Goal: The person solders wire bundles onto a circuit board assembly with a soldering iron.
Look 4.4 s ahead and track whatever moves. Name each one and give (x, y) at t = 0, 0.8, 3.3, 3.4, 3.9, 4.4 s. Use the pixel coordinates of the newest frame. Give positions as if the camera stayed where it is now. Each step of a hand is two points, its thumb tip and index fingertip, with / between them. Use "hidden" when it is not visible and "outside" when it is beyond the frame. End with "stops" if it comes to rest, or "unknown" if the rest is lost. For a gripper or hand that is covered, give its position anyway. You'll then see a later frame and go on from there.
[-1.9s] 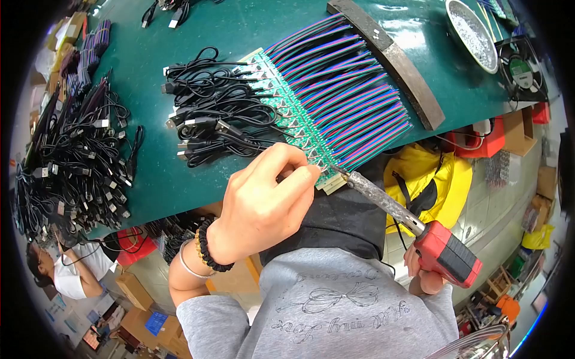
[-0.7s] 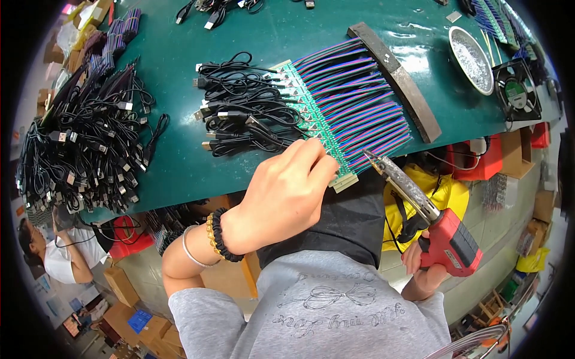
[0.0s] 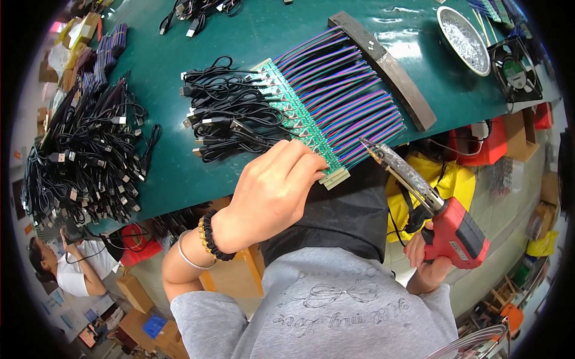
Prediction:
red soldering gun: (447, 221) (433, 237) (445, 205) (455, 203) (484, 196) (503, 173)
circuit board strip with ribbon wires and USB cables: (299, 117) (299, 117) (299, 117) (299, 117) (285, 120) (154, 287)
left hand: (312, 174)/(320, 167) (306, 175)/(320, 169) (128, 358)/(100, 344) (198, 129)/(187, 100) (241, 84)/(227, 70) (123, 246)/(127, 227)
right hand: (449, 269)/(422, 215) (422, 277)/(414, 255) (454, 255)/(423, 202) (456, 251)/(426, 201) (479, 242)/(455, 191) (495, 218)/(473, 165)

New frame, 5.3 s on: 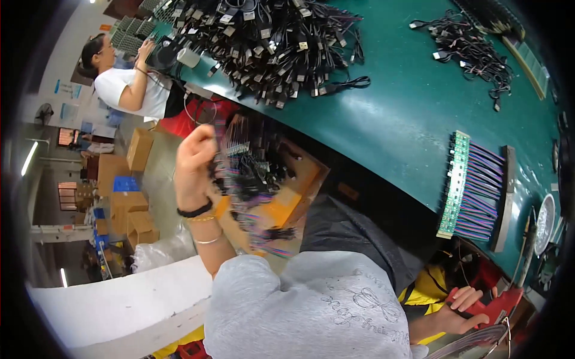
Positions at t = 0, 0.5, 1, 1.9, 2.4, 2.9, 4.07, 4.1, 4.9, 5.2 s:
red soldering gun: (505, 303) (505, 295) (501, 292) (494, 287) (487, 269) (493, 272) (510, 260) (509, 260) (525, 217) (532, 219)
circuit board strip with ribbon wires and USB cables: (238, 184) (248, 167) (235, 161) stops
small pile of black USB cables: (469, 50) (469, 50) (469, 50) (463, 53) (451, 59) (447, 52) stops
left hand: (213, 144)/(216, 135) (227, 146)/(222, 149) (225, 139)/(224, 142) (486, 68)/(473, 23) (452, 87)/(463, 59) (449, 103)/(446, 87) (433, 54)/(431, 49) (433, 51)/(433, 48) (460, 211)/(473, 207) (456, 201)/(471, 201)
right hand: (489, 319)/(496, 283) (488, 312)/(465, 307) (495, 256)/(492, 212) (479, 294)/(480, 267) (468, 283)/(450, 268) (468, 279)/(461, 262) (483, 261)/(489, 254) (483, 260)/(490, 254) (492, 218)/(513, 214) (495, 215)/(518, 213)

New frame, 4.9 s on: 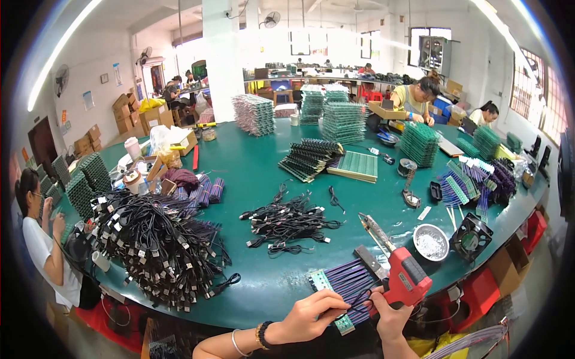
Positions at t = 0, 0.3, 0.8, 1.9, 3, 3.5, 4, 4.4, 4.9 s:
red soldering gun: (402, 267) (408, 261) (404, 259) (381, 259) (373, 261) (370, 254) (358, 263) stops
coiled black USB cable: (358, 302) (357, 300) (346, 295) (324, 279) (322, 282) (331, 283) (283, 286) (317, 295) (292, 285)
left hand: (342, 312)/(347, 304) (336, 310)/(343, 302) (321, 301)/(329, 295) (307, 286)/(309, 277) (295, 280)/(298, 276) (326, 285)/(328, 268) (333, 293)/(328, 291) (329, 290)/(325, 288) (328, 295)/(331, 287)
right hand: (376, 293)/(392, 275) (376, 290)/(396, 270) (374, 286)/(388, 268) (360, 280)/(361, 282) (353, 286)/(360, 281) (349, 282)/(353, 282) (344, 290)/(353, 278) (342, 290)/(344, 278) (341, 292)/(345, 280)

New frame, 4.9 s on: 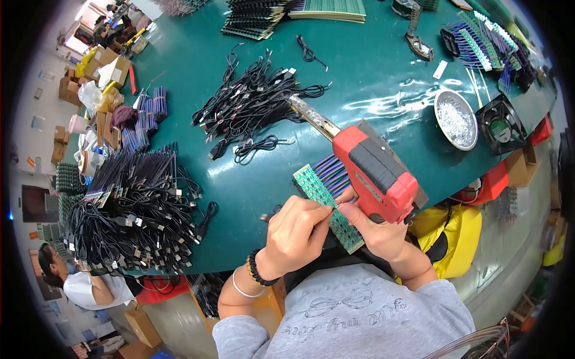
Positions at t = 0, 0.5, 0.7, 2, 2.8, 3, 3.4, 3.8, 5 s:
red soldering gun: (364, 162) (368, 172) (360, 178) (403, 223) (405, 225) (401, 221) stops
coiled black USB cable: (272, 215) (265, 224) (260, 220) (279, 179) (280, 178) (279, 179) (285, 181) stops
left hand: (325, 212)/(326, 209) (329, 220)/(330, 215) (325, 226)/(328, 220) (291, 181)/(288, 176) (291, 181)/(287, 176) (290, 181)/(287, 177) (295, 183)/(291, 179) stops
right hand: (342, 209)/(346, 192) (343, 219)/(346, 203) (344, 224)/(347, 202) (392, 252)/(392, 254) (390, 258)/(392, 261) (389, 251)/(391, 257) (397, 256)/(392, 251) (404, 255)/(392, 254) (396, 258)/(381, 256)

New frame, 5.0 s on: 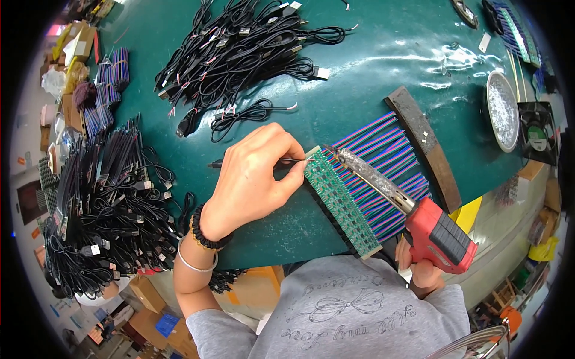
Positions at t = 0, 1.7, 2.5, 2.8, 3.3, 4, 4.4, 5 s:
red soldering gun: (428, 224) (421, 231) (435, 226) (439, 224) (444, 222) (425, 182) (420, 184) (412, 186)
coiled black USB cable: (283, 162) (211, 147) (210, 161) (220, 170) (259, 171) stops
coiled black USB cable: (243, 116) (243, 116) (243, 116) (243, 116) (263, 107) (368, 233) (367, 233) (279, 227)
left hand: (298, 163)/(292, 158) (300, 160)/(294, 156) (298, 164)/(293, 158) (296, 165)/(293, 158) (264, 121)/(264, 107) (344, 228)/(357, 228) (356, 240)/(363, 234) (345, 241)/(357, 239)
right hand: (416, 271)/(397, 261) (402, 265)/(399, 260) (426, 270)/(408, 259) (435, 268)/(409, 239) (446, 272)/(422, 216) (378, 240)/(376, 228) (374, 248)/(371, 230) (368, 244)/(371, 226)

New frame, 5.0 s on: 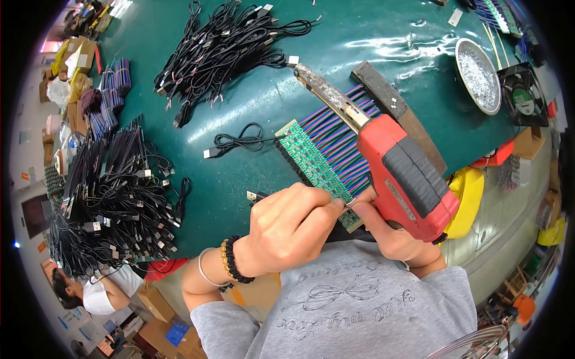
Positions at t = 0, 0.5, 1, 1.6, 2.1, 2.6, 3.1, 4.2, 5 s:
red soldering gun: (390, 154) (444, 187) (426, 208) (418, 204) (416, 205) (419, 205) (421, 205) (419, 204) (511, 167)
coiled black USB cable: (261, 197) (265, 136) (268, 135) (268, 133) (269, 132) (272, 128) stops
left hand: (327, 210)/(335, 205) (278, 136)/(275, 131) (286, 141)/(283, 137) unknown
right hand: (353, 217)/(353, 196) (423, 269)/(408, 187) (412, 257)/(411, 249) (409, 232)/(408, 228) (404, 237)/(404, 243) (406, 245)/(407, 244) (407, 241)/(405, 239) (406, 238)/(403, 238) (494, 196)/(489, 161)

